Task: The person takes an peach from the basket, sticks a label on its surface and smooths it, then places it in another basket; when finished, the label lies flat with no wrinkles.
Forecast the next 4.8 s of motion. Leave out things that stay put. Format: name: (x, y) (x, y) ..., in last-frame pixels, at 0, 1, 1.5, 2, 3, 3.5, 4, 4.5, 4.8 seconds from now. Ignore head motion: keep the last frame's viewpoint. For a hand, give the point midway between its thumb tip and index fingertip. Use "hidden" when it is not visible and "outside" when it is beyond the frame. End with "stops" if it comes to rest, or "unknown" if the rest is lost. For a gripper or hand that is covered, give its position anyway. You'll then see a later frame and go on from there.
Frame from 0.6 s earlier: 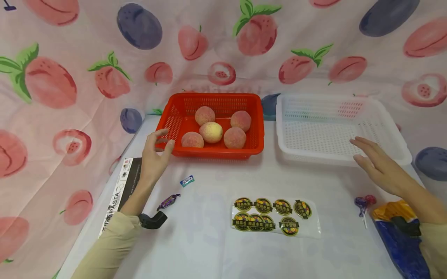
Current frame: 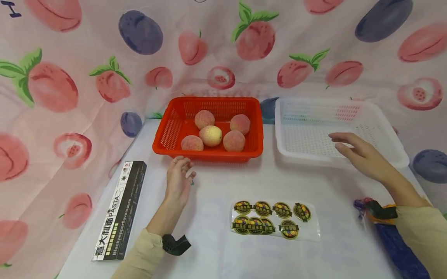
pink peach: (234, 141) (234, 141) (234, 141) (234, 141) (229, 145) (228, 145) (231, 137) (251, 150) (262, 161)
left hand: (187, 157) (204, 152) (203, 152) (204, 153) stops
right hand: (333, 142) (290, 133) (256, 128) (231, 135) (226, 142) (225, 142) (230, 130) (255, 143) (269, 156)

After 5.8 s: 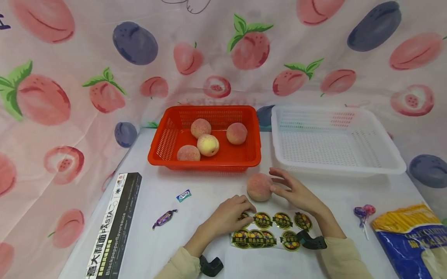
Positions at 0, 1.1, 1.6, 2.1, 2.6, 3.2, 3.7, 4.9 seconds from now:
round black and yellow sticker: (303, 221) (283, 224) (282, 224) (278, 217) (265, 199) (261, 190) (261, 187) (258, 185)
round black and yellow sticker: hidden (220, 217) (220, 227) (226, 222) stops
clear sheet of stickers: (274, 231) (254, 234) (255, 238) (253, 237) (258, 234) stops
left hand: (255, 214) (264, 218) (268, 219) (272, 216) (260, 195) (257, 183) (259, 185) (262, 186)
right hand: (272, 180) (275, 220) (276, 221) (282, 216) (274, 197) (269, 187) (266, 189) (268, 182)

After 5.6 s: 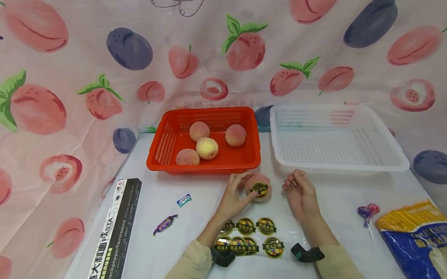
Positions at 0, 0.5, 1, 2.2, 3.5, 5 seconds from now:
pink peach: (258, 188) (259, 190) (256, 194) (261, 193) (305, 130) (323, 126)
round black and yellow sticker: (260, 189) (264, 195) (264, 198) (269, 194) (315, 127) (332, 123)
left hand: (256, 184) (258, 187) (260, 190) (260, 190) (304, 126) (326, 122)
right hand: (295, 175) (355, 171) (349, 165) (344, 168) stops

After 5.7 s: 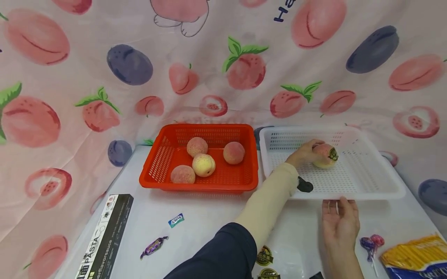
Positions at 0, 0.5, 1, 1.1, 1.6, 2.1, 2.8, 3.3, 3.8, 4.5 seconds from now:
left hand: (327, 151) (322, 147) (303, 153) (294, 158) (261, 182) (230, 195) (204, 186) stops
right hand: (344, 196) (345, 194) (343, 195) (343, 194) (347, 199) (368, 200) (295, 165) (266, 150) (247, 136) (219, 138)

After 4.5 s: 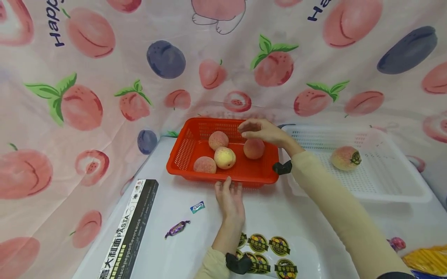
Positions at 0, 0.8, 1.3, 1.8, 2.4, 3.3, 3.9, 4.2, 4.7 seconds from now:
pink peach: (254, 148) (254, 148) (254, 149) (251, 149) (250, 149) (260, 155) (270, 169) (275, 178) (276, 197)
right hand: (243, 133) (248, 137) (247, 144) (247, 143) (248, 143) (260, 145) (271, 160) (276, 170) (277, 190)

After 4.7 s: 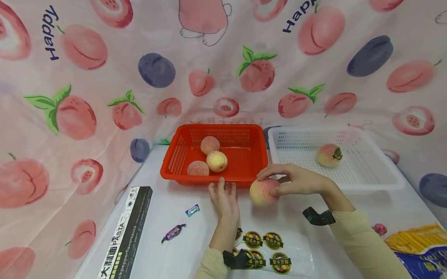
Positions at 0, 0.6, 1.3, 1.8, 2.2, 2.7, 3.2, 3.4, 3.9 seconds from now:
pink peach: (265, 192) (263, 209) stops
left hand: (221, 177) (221, 176) (225, 180) (247, 206) (249, 226) (247, 228) (251, 228) (247, 227) (230, 213)
right hand: (265, 185) (259, 205) (261, 200) (269, 201) (279, 208) (282, 235) (286, 237) stops

